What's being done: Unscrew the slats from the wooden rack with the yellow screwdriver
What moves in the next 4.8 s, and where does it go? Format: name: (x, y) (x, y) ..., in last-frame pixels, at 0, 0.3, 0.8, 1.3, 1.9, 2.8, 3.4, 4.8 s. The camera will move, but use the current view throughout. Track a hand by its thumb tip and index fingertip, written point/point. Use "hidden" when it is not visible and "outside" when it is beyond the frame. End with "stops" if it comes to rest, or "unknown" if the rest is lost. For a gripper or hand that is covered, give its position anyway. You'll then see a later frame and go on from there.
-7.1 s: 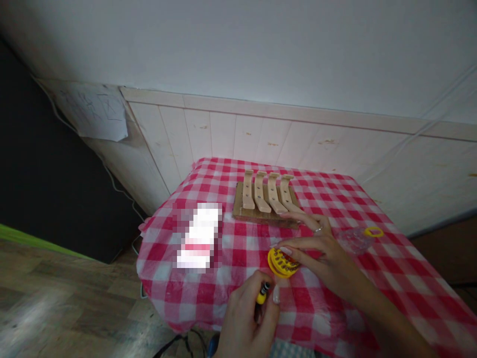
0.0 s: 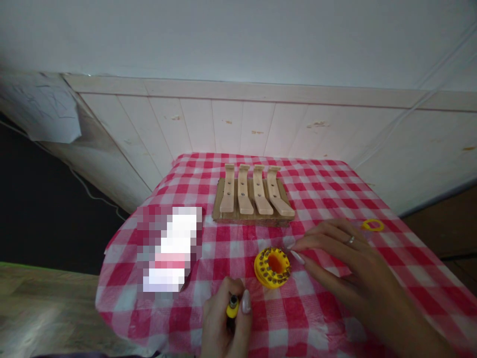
yellow and black screwdriver: (231, 314) (232, 314) (232, 314) (233, 312) (237, 304) (243, 301) (251, 294) (233, 279)
clear plastic cover with yellow ring: (357, 230) (357, 230) (357, 230) (357, 230) (357, 230) (357, 230) (357, 230) (386, 230)
small metal screwdriver bit: hidden hidden hidden hidden hidden (241, 294) (253, 280) (241, 251)
left hand: (240, 288)/(243, 313) (242, 288)/(243, 314) (241, 288)/(242, 314) (243, 288)/(246, 311) (249, 285)/(251, 302) (249, 289)/(251, 284) (261, 283)/(269, 278) (242, 271)/(239, 257)
right hand: (302, 248)/(294, 252) (300, 257)/(295, 261) (286, 245)/(279, 253) (272, 253)/(266, 260) (267, 252)/(269, 259) (243, 280)/(250, 297) (255, 270)/(265, 287) (365, 227)/(367, 201)

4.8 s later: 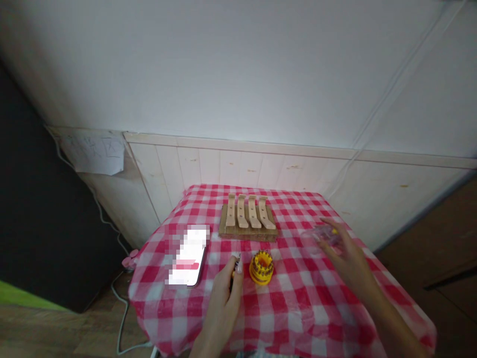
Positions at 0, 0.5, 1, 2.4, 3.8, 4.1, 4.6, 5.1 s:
yellow and black screwdriver: (233, 274) (237, 274) (244, 267) (240, 273) (280, 262) (288, 268) (297, 268) (298, 260)
yellow round bit holder: (262, 267) (260, 273) (260, 269) (262, 265) (305, 214) stops
clear plastic cover with yellow ring: (325, 236) (264, 255) (264, 258) (266, 255) (310, 204) stops
small metal screwdriver bit: (239, 255) (236, 253) hidden (240, 252) hidden (265, 251) (268, 257) (279, 257)
left hand: (240, 266)/(238, 261) (262, 282)/(246, 253) (263, 279)/(250, 261) (255, 286)/(248, 252) (282, 259)/(278, 238) (271, 252)/(274, 243) (269, 251)/(267, 257) (277, 264)/(269, 251)
right hand: (315, 235)/(318, 219) (258, 258)/(250, 239) (267, 264)/(251, 239) (256, 274)/(266, 237) (292, 267)/(278, 253) (287, 270)/(272, 255) (298, 263)/(291, 265) (302, 257)/(305, 259)

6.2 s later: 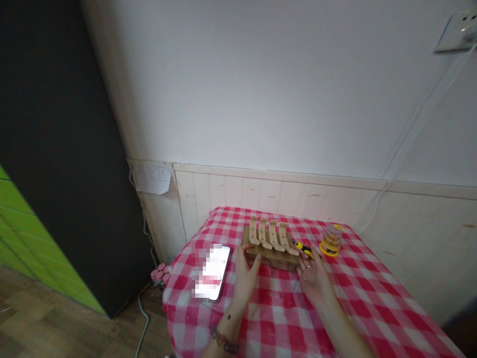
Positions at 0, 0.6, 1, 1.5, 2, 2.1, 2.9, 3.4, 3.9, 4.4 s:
yellow and black screwdriver: (304, 249) (326, 292) (342, 299) (322, 263) (311, 253) (308, 249) (303, 250) (303, 251) (304, 247) (295, 247)
wooden rack with four slats: (271, 245) (275, 275) (274, 279) stops
small metal screwdriver bit: (291, 240) (306, 281) (326, 286) (300, 263) (295, 263) (295, 261) (292, 261) stops
left hand: (258, 250)/(252, 245) (256, 298)/(251, 280) (256, 315)/(248, 285) (311, 322)/(296, 278) (312, 317)/(311, 286) (305, 315)/(309, 286) (293, 301)/(301, 284) stops
right hand: (308, 245)/(308, 251) (330, 288)/(331, 287) (340, 291)/(340, 294) (326, 255)/(324, 259) (301, 248)/(303, 252) (299, 247)/(300, 252) (294, 246)/(298, 254) (292, 247)/(304, 256) (293, 240)/(292, 246) (295, 240)/(292, 243)

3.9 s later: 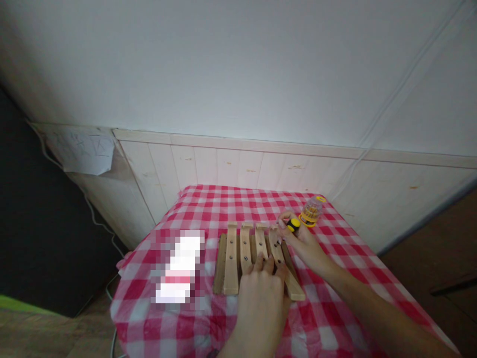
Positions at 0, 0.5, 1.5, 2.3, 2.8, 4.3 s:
yellow and black screwdriver: (291, 227) (282, 229) (296, 235) (293, 236) (282, 228) (293, 232)
left hand: (278, 283)/(284, 263) (280, 283)/(285, 264) (279, 281)/(284, 264) (288, 289)/(284, 265) (312, 302)/(287, 272) (312, 307)/(288, 267)
right hand: (279, 221)/(276, 225) (283, 220)/(277, 223) (292, 217)/(291, 236) (285, 222)/(290, 233) (293, 215)/(278, 229) (291, 222)/(284, 230)

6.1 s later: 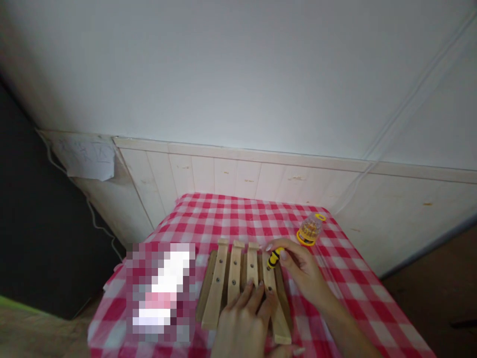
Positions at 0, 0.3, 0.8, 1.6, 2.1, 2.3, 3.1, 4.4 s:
yellow and black screwdriver: (277, 256) (283, 259) (284, 261) (289, 263) (279, 261) (275, 256) stops
left hand: (297, 348)/(275, 292) (300, 356)/(275, 293) (303, 353)/(274, 293) outside/(275, 294) stops
right hand: (279, 250)/(267, 250) (279, 248)/(277, 255) (293, 250)/(275, 266) (284, 246)/(289, 263) (291, 252)/(273, 270) (280, 249)/(264, 259) (281, 237)/(271, 255) (280, 255)/(274, 254)

